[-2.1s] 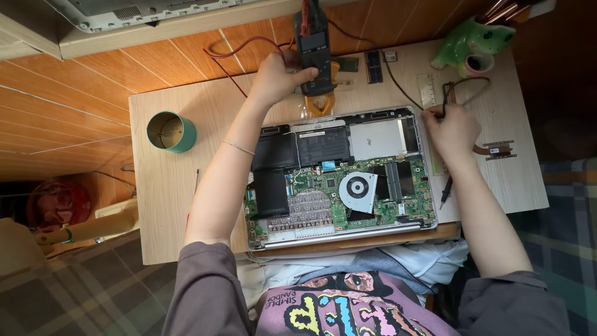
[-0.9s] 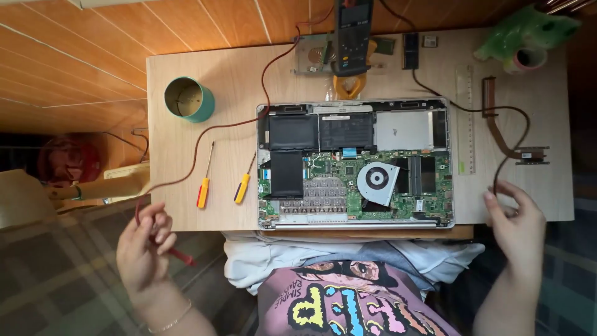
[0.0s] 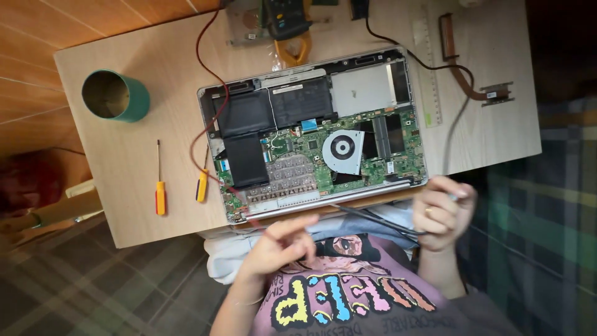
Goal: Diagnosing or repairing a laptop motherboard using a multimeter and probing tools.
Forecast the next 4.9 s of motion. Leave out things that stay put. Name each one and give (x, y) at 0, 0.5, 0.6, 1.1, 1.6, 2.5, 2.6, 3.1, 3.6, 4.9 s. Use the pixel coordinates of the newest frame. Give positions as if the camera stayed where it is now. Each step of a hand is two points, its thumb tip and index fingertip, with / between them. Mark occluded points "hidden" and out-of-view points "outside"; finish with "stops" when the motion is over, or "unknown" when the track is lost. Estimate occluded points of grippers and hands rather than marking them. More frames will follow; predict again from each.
red multimeter probe with lead: (257, 217) (323, 242) (326, 244) (333, 237) (306, 236) (274, 216) (283, 212) (282, 185) (265, 126) (285, 112)
black multimeter probe with lead: (373, 218) (367, 243) (371, 248) (368, 240) (360, 242) (430, 192) (430, 193) (416, 173) (361, 171) (363, 110)
left hand: (298, 255)/(309, 219) (343, 241)/(351, 232) (346, 253)/(350, 246) (360, 251)/(357, 226) (349, 254)/(351, 242) (254, 241)/(282, 206) (292, 230)/(295, 202) (282, 187)/(291, 176) (279, 132)/(280, 125) (303, 117)/(298, 117)
right hand: (474, 188)/(468, 199) (446, 185)/(442, 203) (452, 185)/(447, 206) (451, 186)/(451, 216) (351, 256)/(330, 235) (451, 186)/(411, 169) (422, 183)/(396, 173) (396, 161)/(383, 150) (334, 168)/(328, 154) (328, 118)/(341, 117)

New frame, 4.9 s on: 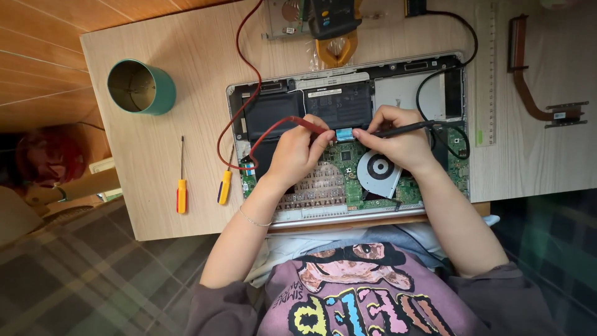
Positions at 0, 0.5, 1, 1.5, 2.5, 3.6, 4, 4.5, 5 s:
red multimeter probe with lead: (312, 127) (315, 128) (316, 128) (319, 130) (321, 134) (319, 131) (327, 131) (321, 129) (320, 130)
black multimeter probe with lead: (396, 131) (395, 130) (393, 130) (390, 131) (388, 134) stops

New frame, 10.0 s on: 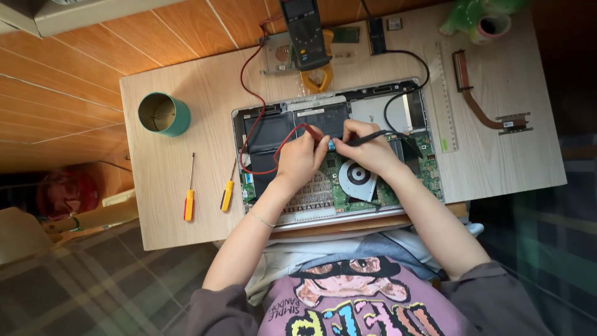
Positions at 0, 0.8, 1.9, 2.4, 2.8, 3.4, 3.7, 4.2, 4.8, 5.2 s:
red multimeter probe with lead: (314, 133) (307, 137) (311, 138) (314, 138) (314, 139) (317, 143) (317, 144) (319, 144) (316, 141) (314, 146)
black multimeter probe with lead: (365, 139) (375, 139) (373, 139) (372, 139) (371, 140) (372, 142) (372, 145) (371, 144) (373, 144) (386, 140)
right hand: (335, 144)/(351, 144) (342, 142)/(353, 142) (340, 143)/(351, 144) (340, 141)/(351, 144) (340, 142)/(351, 144) (340, 146)/(353, 147) (339, 147)/(352, 148) (339, 147)/(352, 148) (339, 146)/(352, 148) (353, 135)/(363, 141)

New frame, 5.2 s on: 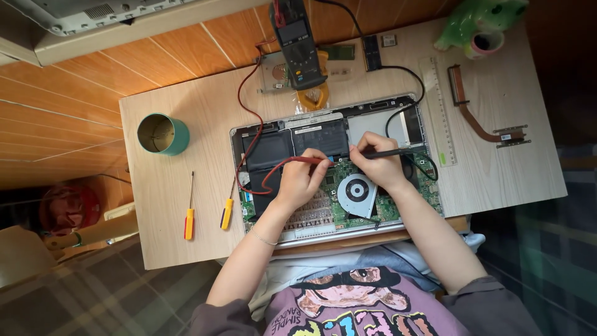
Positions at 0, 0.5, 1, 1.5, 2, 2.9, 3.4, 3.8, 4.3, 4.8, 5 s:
red multimeter probe with lead: (312, 161) (312, 157) (312, 157) (314, 158) (313, 162) (316, 159) (317, 160) (317, 162) (318, 160) (302, 153) (259, 173)
black multimeter probe with lead: (382, 154) (379, 155) (376, 156) (377, 155) (377, 154) (375, 157) (373, 158) (374, 158) (371, 162) (375, 160) (410, 170)
left hand: (326, 162)/(324, 159) (327, 160)/(323, 158) (327, 159)/(323, 158) (328, 160)/(323, 159) (330, 162)/(324, 160) (331, 162)/(324, 160) (333, 164)/(326, 161) (334, 163)/(326, 162) (333, 162)/(326, 161) (312, 159)/(311, 158) (267, 172)/(271, 170)
right hand: (350, 149)/(359, 154) (346, 153)/(358, 157) (344, 153)/(356, 156) (344, 153)/(355, 157) (343, 154)/(355, 157) (344, 155)/(355, 159) (343, 156)/(355, 160) (343, 157)/(355, 161) (342, 157)/(355, 160) (345, 161)/(357, 163) (372, 163)/(380, 167)

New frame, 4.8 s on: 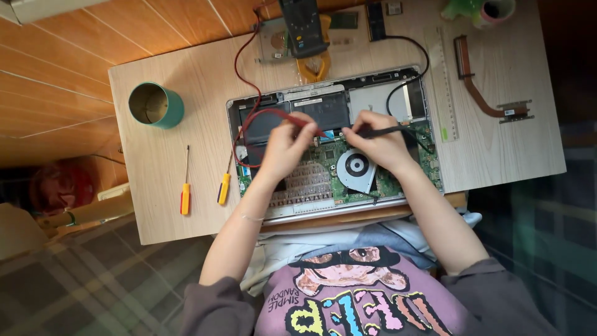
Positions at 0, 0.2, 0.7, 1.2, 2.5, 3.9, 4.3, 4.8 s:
red multimeter probe with lead: (303, 124) (259, 143) (157, 209) (265, 164) (287, 151) stops
black multimeter probe with lead: (378, 133) (412, 143) (421, 179) (377, 149) (352, 147) (325, 118) (320, 120) (319, 114)
left hand: (313, 130)/(312, 130) (267, 142)/(270, 140) (175, 182)/(176, 176) (283, 158)/(283, 150) (306, 147)/(297, 147) stops
right hand: (346, 133)/(359, 135) (374, 135)/(382, 140) (382, 168)/(385, 168) (342, 146)/(346, 147) (319, 134)/(331, 140) (297, 127)/(320, 130) (295, 127)/(318, 128) (296, 123)/(313, 128)

